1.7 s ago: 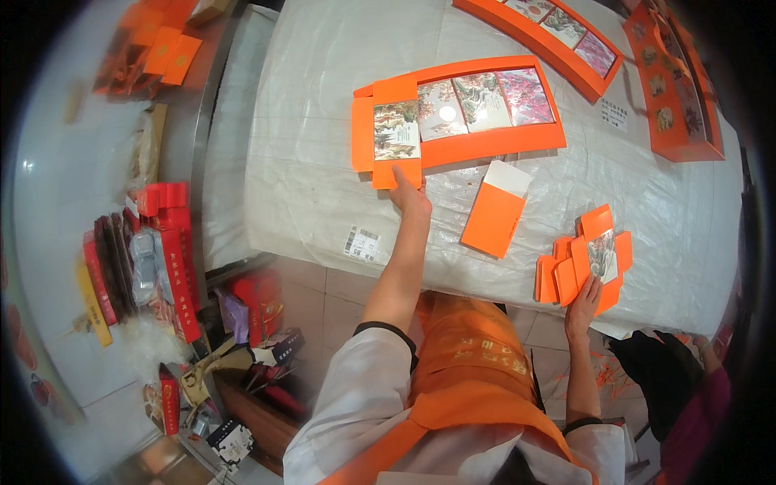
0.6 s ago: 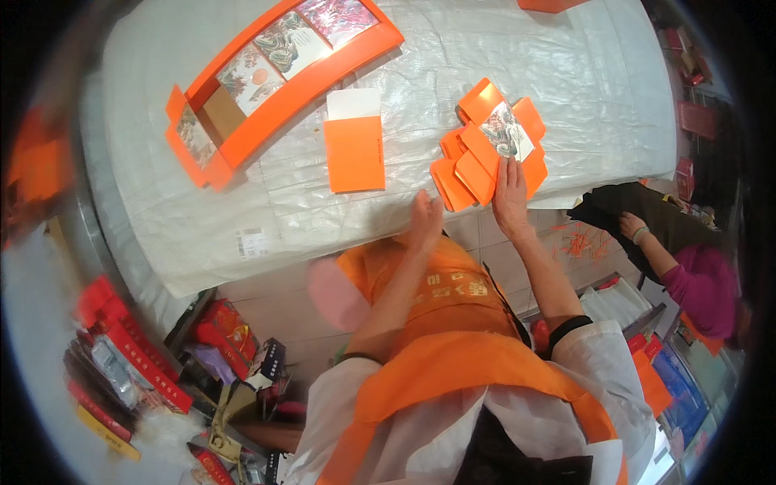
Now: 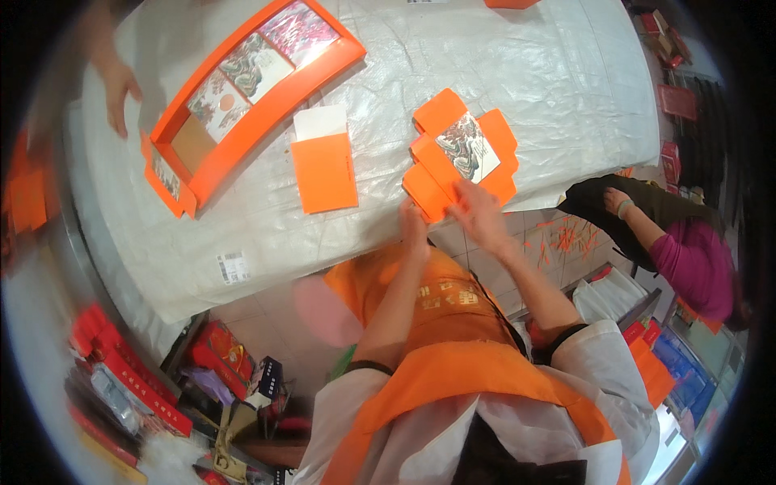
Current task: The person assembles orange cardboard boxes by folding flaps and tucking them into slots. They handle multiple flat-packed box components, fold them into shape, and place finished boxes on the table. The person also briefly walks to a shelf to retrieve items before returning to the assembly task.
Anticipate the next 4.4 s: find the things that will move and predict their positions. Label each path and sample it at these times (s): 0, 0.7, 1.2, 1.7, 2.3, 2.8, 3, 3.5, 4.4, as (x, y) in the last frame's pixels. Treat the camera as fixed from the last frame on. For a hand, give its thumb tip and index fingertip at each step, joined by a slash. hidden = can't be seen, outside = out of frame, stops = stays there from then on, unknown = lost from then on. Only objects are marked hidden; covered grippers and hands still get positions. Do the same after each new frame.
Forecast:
small orange box with red sun print: (324, 165) (324, 165) (329, 152) (361, 208) (351, 211) (372, 199) (432, 218) (458, 233) (530, 190)
stack of flat orange printed boxes: (462, 155) (460, 158) (455, 148) (479, 170) stops
left hand: (415, 199)/(417, 195) (416, 182)/(396, 166) (328, 161)/(300, 158) (323, 177)/(353, 159) (350, 174)/(357, 162) (386, 200)/(332, 149) (431, 217)/(333, 159) (421, 227)/(419, 199) (514, 216)/(499, 191)
right hand: (462, 200)/(470, 176) (502, 137)/(498, 135) (498, 163)/(502, 145) (407, 216)/(414, 177) (406, 228)/(421, 184) (439, 275)/(436, 208) (436, 279)/(443, 203) (470, 249)/(466, 221) (525, 228)/(533, 200)

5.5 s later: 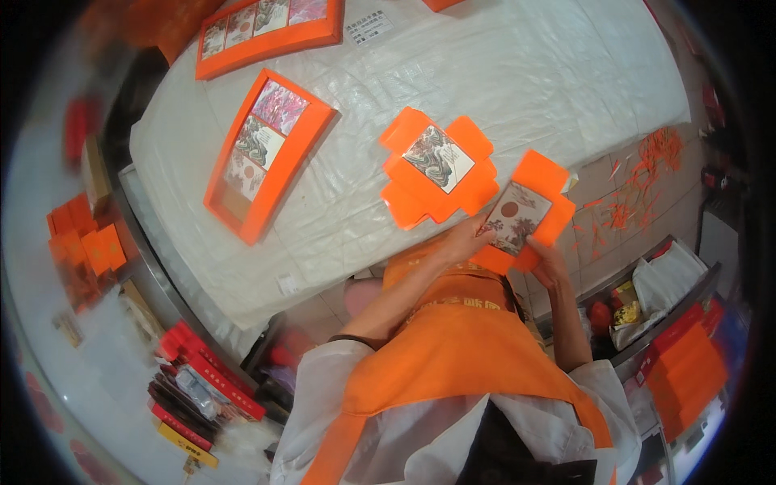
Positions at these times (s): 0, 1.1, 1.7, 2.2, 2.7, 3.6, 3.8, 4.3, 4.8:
small orange box with red sun print: (521, 216) (501, 164) (479, 199) (562, 186) (545, 133) (536, 140) (544, 143) stops
stack of flat orange printed boxes: (436, 167) (419, 164) (417, 152) (468, 154) (480, 177) (501, 176) (511, 176) (523, 175) (498, 192)
left hand: (493, 230)/(494, 216) (414, 194)/(405, 175) (439, 153)/(416, 129) (447, 175)/(445, 131) (432, 183)/(435, 136) (469, 194)/(449, 169) (460, 198)/(454, 174) (456, 216)/(459, 190) (439, 217)/(442, 186)
right hand: (534, 233)/(529, 218) (507, 176)/(499, 170) (482, 206)/(468, 203) (559, 203)/(543, 182) (563, 166)/(545, 143) (552, 167)/(531, 137) (561, 169)/(539, 138) (564, 173)/(546, 143) (560, 174)/(547, 153)

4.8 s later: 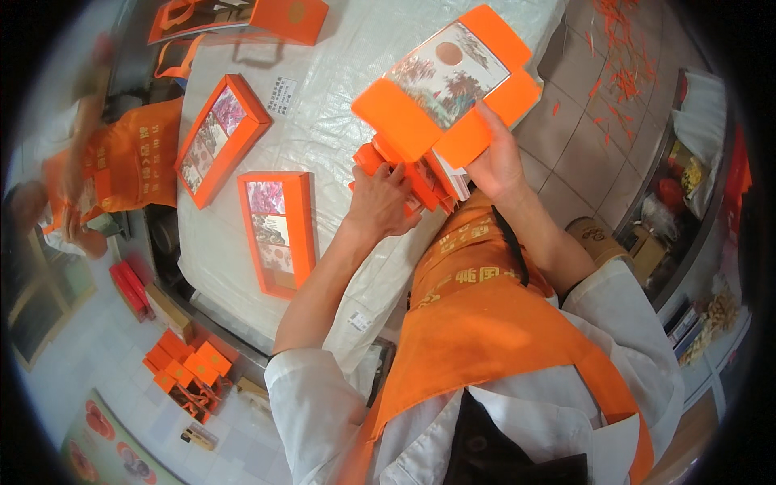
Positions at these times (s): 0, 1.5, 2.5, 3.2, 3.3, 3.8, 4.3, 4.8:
small orange box with red sun print: (449, 82) (435, 136) hidden hidden hidden hidden hidden hidden
stack of flat orange printed boxes: (415, 173) (411, 135) (419, 138) (422, 131) (419, 130) (390, 180) stops
left hand: (417, 211)/(405, 184) (451, 191)/(432, 167) (435, 193)/(418, 180) (437, 187)/(426, 167) (427, 183)/(418, 157) (343, 206)/(345, 201) (372, 210)/(357, 209) (373, 211)/(363, 210)
right hand: (481, 105)/(461, 94) (456, 166)/(447, 131) (447, 182)/(431, 157) (440, 166)/(433, 153) (439, 174)/(427, 159) (438, 161)/(438, 147) (431, 156)/(433, 150) (427, 162)/(427, 151)

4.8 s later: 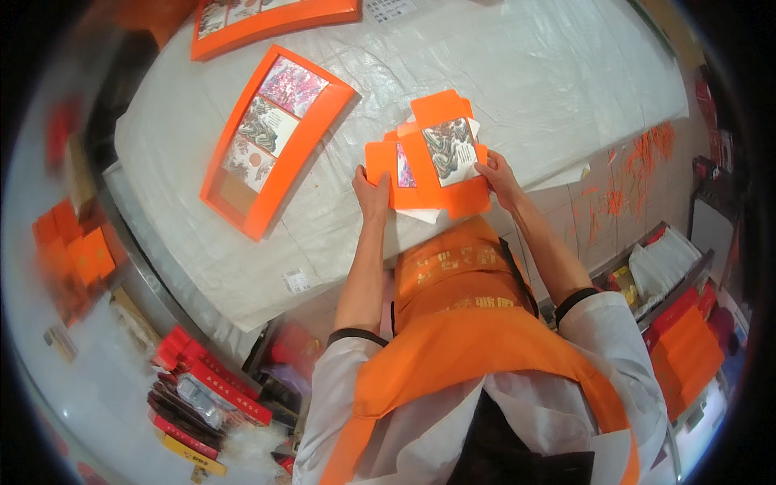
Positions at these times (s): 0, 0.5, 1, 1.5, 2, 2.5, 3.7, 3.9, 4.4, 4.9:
stack of flat orange printed boxes: (430, 158) (449, 180) (480, 197) (403, 174) (363, 233) (364, 242) (364, 235) (361, 234) (378, 227) (351, 213)
left hand: (385, 173)/(370, 166) (389, 202)/(384, 185) (415, 239)/(406, 214) (388, 271)/(370, 231) (349, 274)/(348, 244) (364, 272)/(362, 243) (345, 253)/(349, 240) (346, 255)/(346, 235) (345, 264)/(360, 239) (343, 241)/(352, 226)
right hand: (477, 164)/(475, 154) (516, 156)/(489, 150) (559, 143)/(513, 150) (508, 191)/(479, 158) (438, 257)/(426, 223) (423, 228)/(429, 224) (453, 306)/(458, 305) (443, 319)/(442, 307) (470, 314)/(454, 301) (475, 279)/(454, 279)

